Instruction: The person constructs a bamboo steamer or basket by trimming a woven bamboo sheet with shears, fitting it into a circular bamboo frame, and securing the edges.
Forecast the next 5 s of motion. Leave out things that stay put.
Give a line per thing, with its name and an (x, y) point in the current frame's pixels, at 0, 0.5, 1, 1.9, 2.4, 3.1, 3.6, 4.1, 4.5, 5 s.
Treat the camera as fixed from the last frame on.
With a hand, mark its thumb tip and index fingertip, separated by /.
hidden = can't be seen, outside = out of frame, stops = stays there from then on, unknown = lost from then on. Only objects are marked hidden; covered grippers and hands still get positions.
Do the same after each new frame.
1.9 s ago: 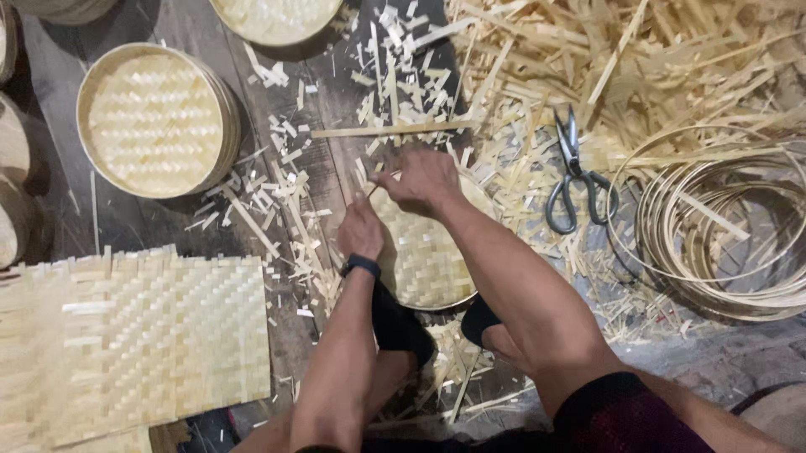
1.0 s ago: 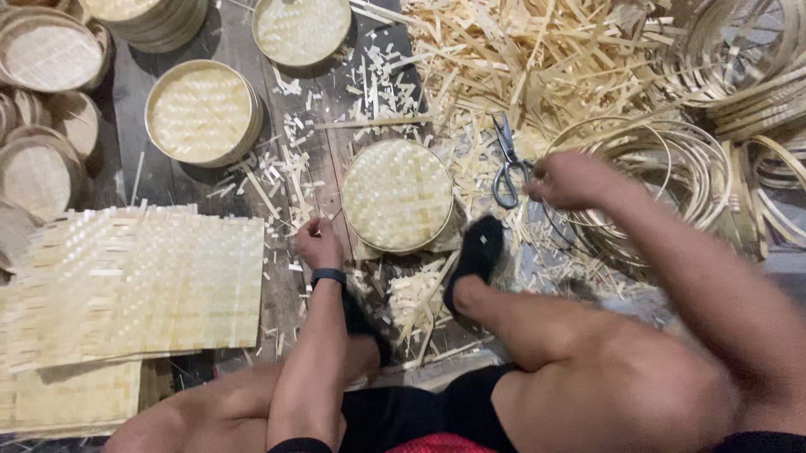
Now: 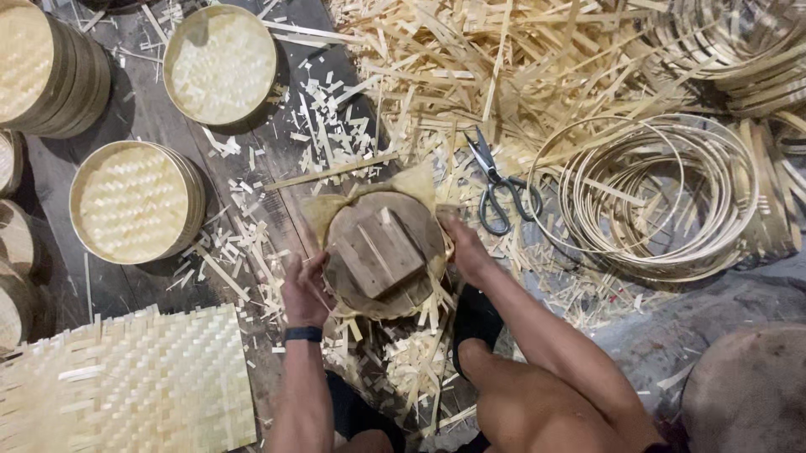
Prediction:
round woven bamboo tray on a wooden mold: (383, 252) (364, 261) (361, 252) (356, 266) (359, 265) (366, 255) (369, 256) (368, 261) stops
large metal shears: (496, 184) (481, 191) (489, 191) (494, 209) (420, 238) (460, 252) (455, 231) (450, 229) (446, 227) (444, 225)
left hand: (290, 256)/(321, 252) (398, 255)/(328, 238) (394, 275)/(362, 223) (403, 285)/(357, 232) (401, 284)/(359, 231) (410, 257)/(358, 221) (411, 272)/(368, 224) (402, 290)/(379, 232) (392, 302)/(390, 241) (398, 252)/(333, 233)
right hand: (452, 214)/(438, 215) (477, 239)/(505, 211) (492, 234)/(503, 210) (474, 226)/(481, 224) (417, 266)/(420, 261) (460, 266)/(480, 262) (457, 242)/(475, 231) (444, 244)/(469, 226) (450, 236)/(469, 217) (449, 229)/(470, 221)

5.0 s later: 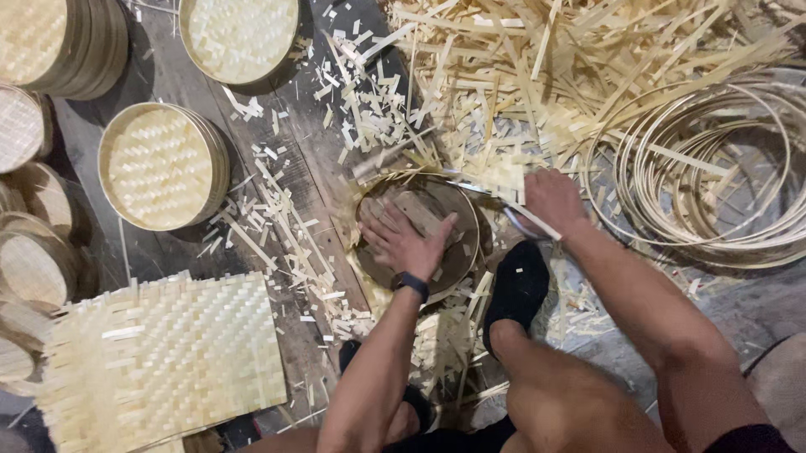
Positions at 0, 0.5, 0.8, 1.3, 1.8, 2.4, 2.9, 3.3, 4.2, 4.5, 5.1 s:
round woven bamboo tray on a wooden mold: (417, 235) (415, 236) (413, 238) (415, 238) (417, 243) (416, 244) (417, 247) (415, 245) (416, 248) (411, 249) (408, 253)
large metal shears: (501, 195) (497, 197) (496, 195) (493, 196) (489, 197) (465, 192) (465, 193) (470, 200) (484, 199) (490, 197) (501, 195)
woven bamboo offcut: hidden hidden hidden hidden hidden (470, 170) (482, 174) (507, 177) (554, 157) (542, 178) (554, 170)
left hand: (449, 224)/(381, 201) (458, 246)/(407, 194) (452, 264)/(420, 200) (450, 273)/(431, 204) (459, 248)/(387, 207) (447, 275)/(411, 201) (423, 265)/(431, 208) (453, 259)/(385, 212) (431, 289)/(423, 216) (436, 277)/(403, 216) (435, 284)/(415, 216)
right hand: (508, 200)/(532, 192) (500, 203)/(526, 193) (508, 201)/(529, 203) (495, 214)/(528, 188) (494, 208)/(514, 189) (480, 204)/(501, 191) (486, 204)/(499, 201) (488, 215)/(500, 209) (490, 210)/(510, 190) (502, 213)/(516, 209) (501, 213)/(530, 209)

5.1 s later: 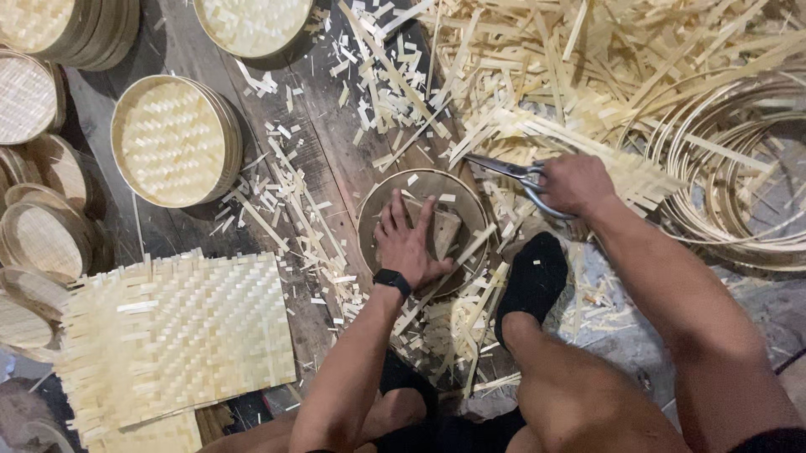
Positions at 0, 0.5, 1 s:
large metal shears: (523, 174) (543, 182) (606, 80)
woven bamboo offcut: (582, 148) (582, 145) (620, 56)
right hand: (521, 193)/(553, 189) (533, 196)/(552, 202) (599, 103)/(632, 104)

